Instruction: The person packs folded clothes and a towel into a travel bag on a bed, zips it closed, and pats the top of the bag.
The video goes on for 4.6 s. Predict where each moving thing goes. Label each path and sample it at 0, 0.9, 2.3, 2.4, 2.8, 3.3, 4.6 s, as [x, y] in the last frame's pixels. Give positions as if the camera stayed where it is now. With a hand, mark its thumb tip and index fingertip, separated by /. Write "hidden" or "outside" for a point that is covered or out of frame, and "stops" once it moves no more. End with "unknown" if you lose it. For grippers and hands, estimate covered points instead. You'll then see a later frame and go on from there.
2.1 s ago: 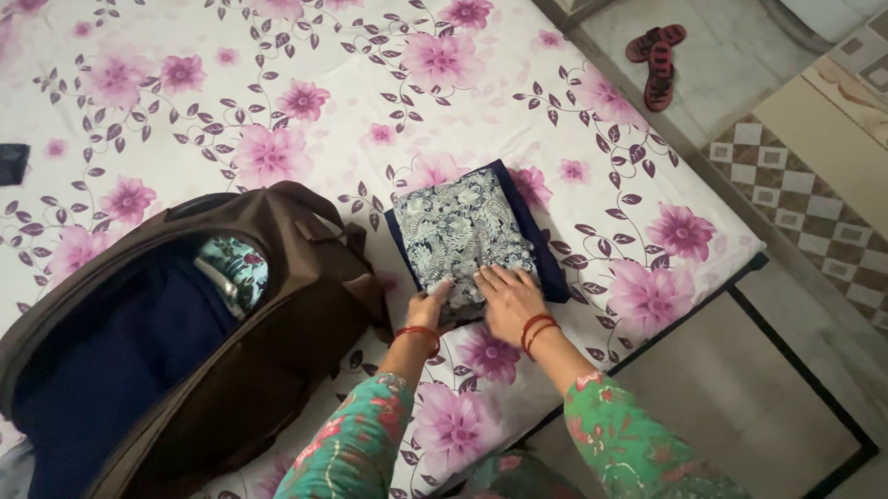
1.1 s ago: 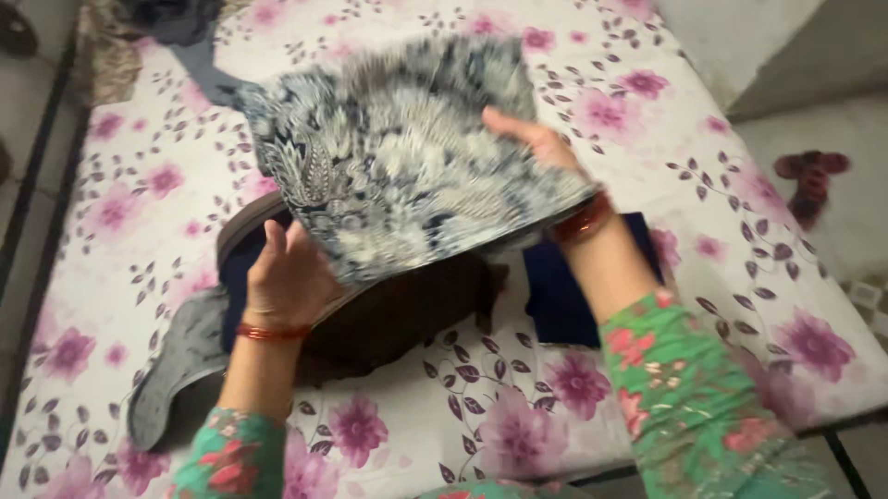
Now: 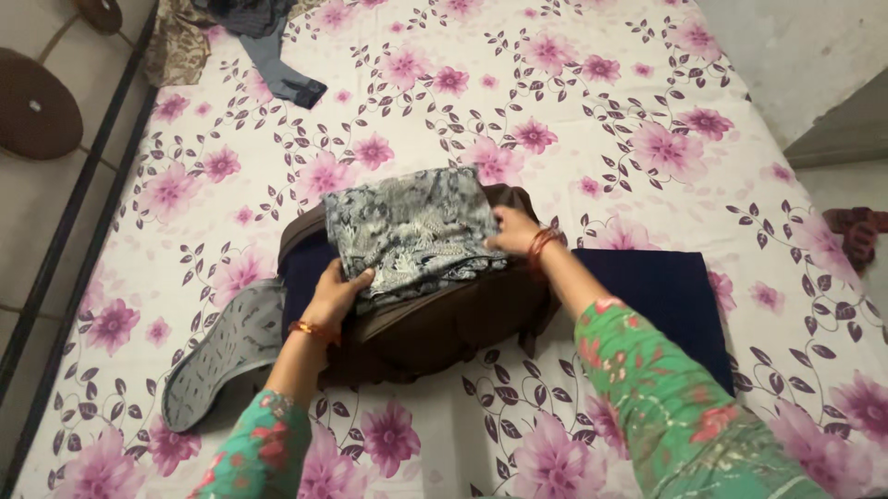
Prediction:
blue and white paisley folded garment: [413, 233] [423, 260] [434, 257] [433, 253] [431, 238] [395, 249] [395, 249]
navy blue folded garment: [655, 312] [655, 312] [655, 312] [655, 312] [655, 312] [655, 312] [680, 296]
left hand: [372, 268]/[355, 250] [443, 288]/[424, 234] [443, 277]/[424, 226] [437, 275]/[420, 224] [419, 279]/[395, 238] [487, 290]/[470, 247] [590, 334]/[623, 374]
right hand: [481, 236]/[483, 207] [455, 317]/[427, 243] [422, 268]/[498, 236] [420, 262]/[486, 229] [417, 285]/[442, 250] [502, 306]/[521, 254] [699, 303]/[686, 306]

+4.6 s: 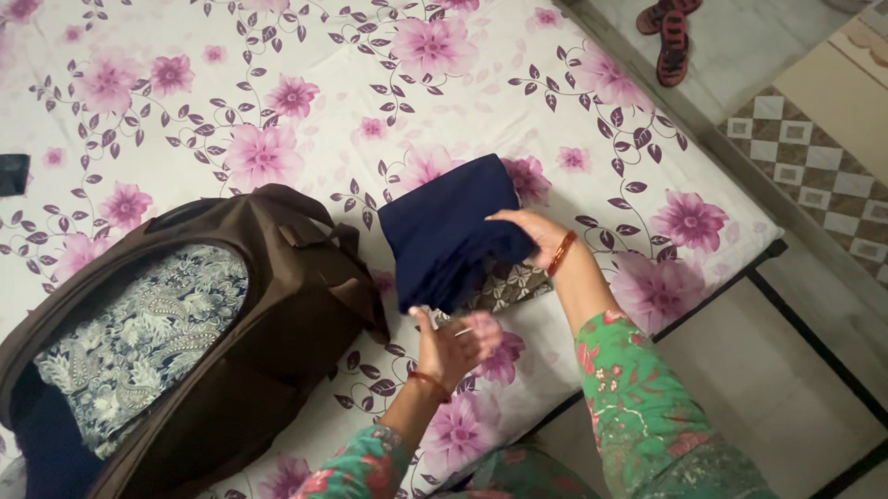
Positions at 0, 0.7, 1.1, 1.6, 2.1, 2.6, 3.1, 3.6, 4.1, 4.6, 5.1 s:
navy blue folded garment: [455, 233] [467, 234] [470, 249] [423, 262] [425, 262] [3, 421] [13, 465] [16, 472] [43, 420] [13, 431] [49, 396]
left hand: [411, 301]/[469, 315] [428, 265]/[414, 277] [450, 296]/[432, 294] [405, 296]/[437, 296] [447, 285]/[414, 268] [125, 369]/[77, 330] outside/[39, 468] [41, 461]/outside [69, 465]/[11, 427] [8, 439]/outside outside
right hand: [492, 219]/[486, 225] [510, 240]/[513, 230] [522, 270]/[523, 228] [416, 341]/[404, 280] [472, 259]/[472, 238] [223, 300]/[104, 270] [144, 395]/[69, 421] [73, 413]/[50, 361] [138, 363]/[135, 288] [102, 370]/[90, 307] [135, 348]/[149, 299]

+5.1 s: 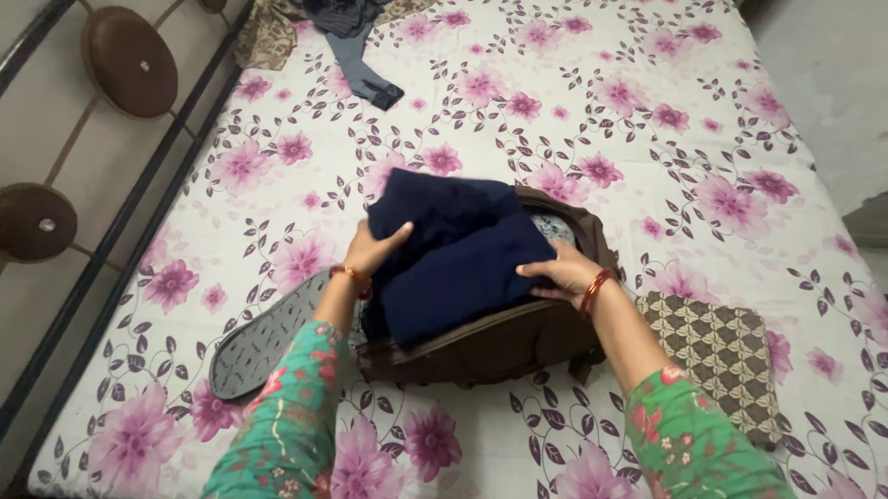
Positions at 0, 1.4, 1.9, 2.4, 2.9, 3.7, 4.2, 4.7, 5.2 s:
navy blue folded garment: [455, 256] [435, 169] [451, 252] [462, 250] [465, 281] [470, 282] [466, 285] [466, 264] [456, 263]
left hand: [403, 222]/[377, 216] [377, 123]/[392, 135] [396, 250]/[379, 251] [476, 281]/[464, 219] [483, 337]/[475, 275] [471, 316]/[462, 256] [440, 353]/[458, 262] [383, 322]/[432, 266] [530, 326]/[517, 275]
right hand: [520, 267]/[528, 242] [535, 139]/[527, 130] [522, 280]/[530, 266] [497, 300]/[465, 202] [505, 355]/[475, 265] [518, 331]/[475, 249] [524, 321]/[479, 252] [539, 292]/[501, 247] [556, 332]/[577, 286]

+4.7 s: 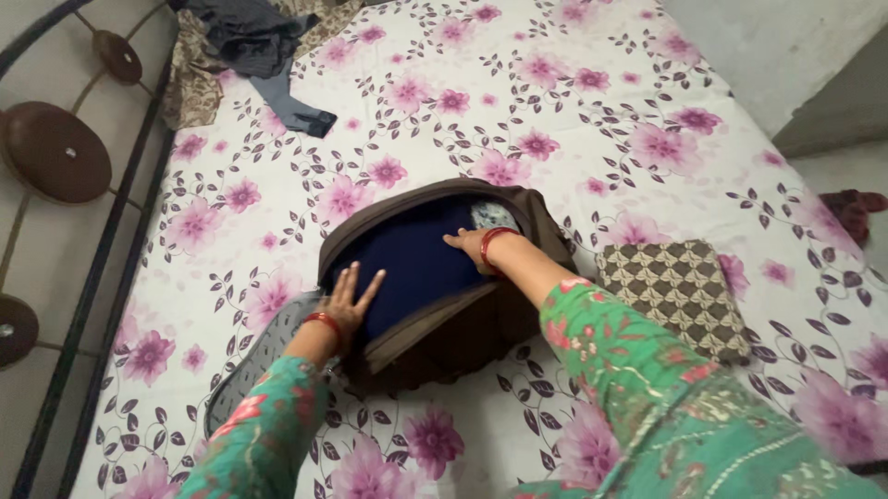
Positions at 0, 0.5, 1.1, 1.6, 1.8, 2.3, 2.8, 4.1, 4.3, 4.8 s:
navy blue folded garment: [412, 261] [389, 268] stops
brown and cream geometric-print garment: [673, 294] [673, 294] [673, 294] [664, 298] [668, 291] [675, 280] [705, 261] [542, 81] [499, 125] [446, 254]
left hand: [345, 337]/[379, 271] [479, 305]/[456, 259] [582, 403]/[571, 377] [582, 322]/[588, 337] [584, 313]/[586, 334] [617, 288]/[650, 315] [598, 306]/[627, 324] [453, 189]/[484, 159] [365, 250]/[347, 212] [353, 318]/[346, 296]
right hand: [491, 270]/[445, 235] [505, 304]/[512, 256] [615, 357]/[630, 306] [694, 332]/[697, 336] [686, 336]/[688, 324] [675, 319]/[672, 312] [724, 281]/[716, 294] unknown

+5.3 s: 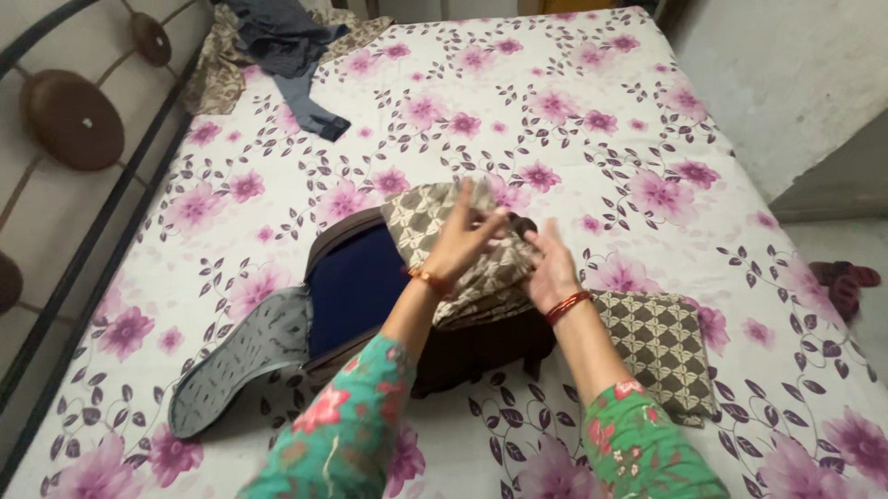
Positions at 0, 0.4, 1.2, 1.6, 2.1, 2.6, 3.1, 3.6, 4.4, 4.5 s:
brown and cream geometric-print garment: [455, 256] [451, 253] [426, 178] [422, 272] [422, 266] [420, 293] [427, 293] [431, 290] [419, 281] [423, 273]
left hand: [500, 215]/[464, 176] [436, 267]/[383, 251] [337, 228]/[349, 225] [364, 297]/[351, 273] [416, 250]/[389, 204] [453, 331]/[422, 259] [450, 307]/[428, 253] [450, 317]/[424, 255] [432, 295]/[410, 252] [404, 282]/[378, 255]
right hand: [542, 226]/[523, 231] [493, 278]/[498, 234] [482, 119]/[478, 135] [470, 251]/[474, 226] [414, 293]/[405, 219] [459, 352]/[428, 258] [461, 331]/[435, 250] [488, 319]/[434, 253] [484, 303]/[458, 257] [476, 292]/[473, 257]

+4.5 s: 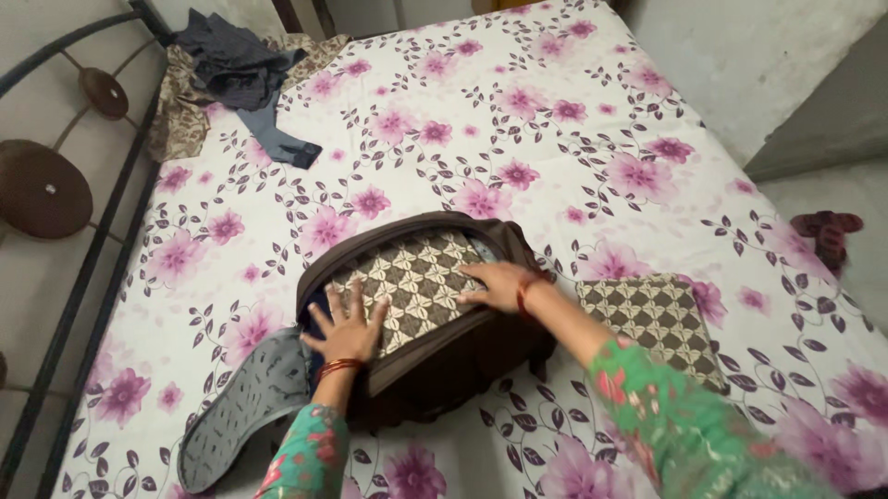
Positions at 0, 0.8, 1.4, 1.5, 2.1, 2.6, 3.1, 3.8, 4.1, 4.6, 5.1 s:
brown and cream geometric-print garment: [409, 288] [368, 296] [368, 296] [368, 296] [368, 296] [368, 296] hidden hidden hidden hidden hidden
brown and cream geometric-print folded cloth: [649, 328] [649, 328] [665, 319] [667, 317] [687, 298] [580, 186] [403, 310] [408, 298] [412, 303] [414, 296] [409, 305]
left hand: [389, 304]/[360, 278] [575, 470]/[553, 440] [601, 360]/[578, 364] [611, 350]/[598, 359] [602, 337]/[615, 353] [511, 240]/[449, 199] [354, 342]/[338, 327] [407, 332]/[378, 227] [416, 360]/[394, 260] [418, 346]/[396, 260] [377, 379]/[384, 287]
right hand: [465, 302]/[457, 266] [607, 368]/[604, 351] [647, 401]/[646, 343] [641, 381]/[657, 340] [706, 316]/[700, 317] [698, 130]/[639, 139] [447, 275]/[444, 246] [452, 302]/[390, 228] [462, 331]/[402, 267] [457, 321]/[406, 266] [483, 334]/[418, 263]

